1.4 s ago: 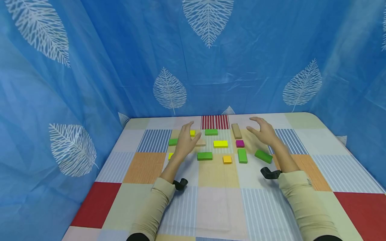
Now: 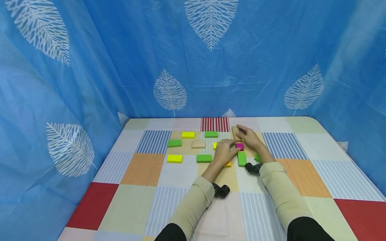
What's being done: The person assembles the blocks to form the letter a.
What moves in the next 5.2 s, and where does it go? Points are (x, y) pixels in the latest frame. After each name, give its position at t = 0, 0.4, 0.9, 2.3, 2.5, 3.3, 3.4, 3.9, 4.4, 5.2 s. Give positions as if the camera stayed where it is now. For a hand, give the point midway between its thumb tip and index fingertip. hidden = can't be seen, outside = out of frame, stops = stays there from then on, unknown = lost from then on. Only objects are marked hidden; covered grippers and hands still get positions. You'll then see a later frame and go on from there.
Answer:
small orange block: (228, 164) (228, 164) (228, 164) (228, 164) (228, 164) (228, 164) (228, 164) (225, 164) (211, 160) (209, 160)
left hand: (240, 144) (240, 144) (237, 146) (235, 150) (235, 150) (235, 150) (234, 152) (229, 165) (220, 160) (242, 164)
right hand: (239, 129) (239, 129) (239, 131) (238, 137) (238, 137) (238, 138) stops

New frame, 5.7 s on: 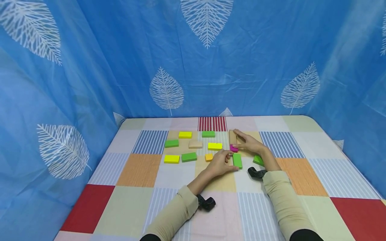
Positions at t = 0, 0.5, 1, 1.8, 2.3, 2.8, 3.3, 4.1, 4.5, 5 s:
green block: (258, 160) (258, 160) (258, 160) (258, 160) (258, 160) (258, 160) (258, 160) (258, 160) (262, 161) (268, 160)

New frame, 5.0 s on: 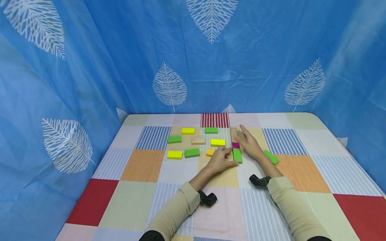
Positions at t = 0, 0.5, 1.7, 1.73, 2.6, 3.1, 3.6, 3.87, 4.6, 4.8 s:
yellow block: (218, 143) (218, 143) (218, 143) (218, 143) (218, 143) (218, 143) (218, 143) (220, 143) (224, 145) (226, 145)
left hand: (237, 155) (237, 156) (236, 156) (236, 155) (237, 155) (221, 138) (217, 141) (218, 142) (224, 145) (224, 145)
right hand: (239, 131) (237, 138) stops

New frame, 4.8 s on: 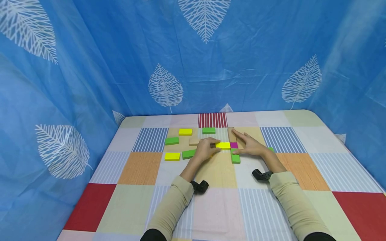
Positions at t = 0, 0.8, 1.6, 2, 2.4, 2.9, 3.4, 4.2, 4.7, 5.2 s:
green block: (209, 131) (209, 131) (208, 131) (210, 131) (218, 130) (221, 129) stops
left hand: (222, 145) (213, 130) (207, 129) (207, 129) (216, 128) (219, 128) (219, 127) (219, 128) (211, 121) (187, 125)

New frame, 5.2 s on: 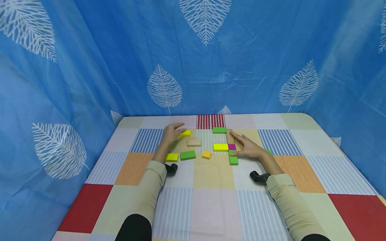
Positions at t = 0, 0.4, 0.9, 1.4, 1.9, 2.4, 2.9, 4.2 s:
yellow block: (186, 133) (185, 133) (189, 133) (206, 132) stops
left hand: (186, 126) (183, 132) (188, 131) (204, 132) (205, 131) (205, 131) (205, 130) (195, 143)

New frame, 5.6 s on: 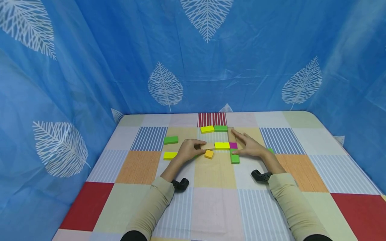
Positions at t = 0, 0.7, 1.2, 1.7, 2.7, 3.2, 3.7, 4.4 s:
small orange block: (209, 154) (209, 154) (210, 155) (215, 162) (235, 178) stops
green block: (191, 154) (191, 154) (191, 154) (191, 154) (191, 154) (190, 154) (192, 154) (195, 160)
left hand: (207, 147) (208, 149) (214, 156) (218, 163) (232, 169) (194, 152) (192, 153) (195, 164)

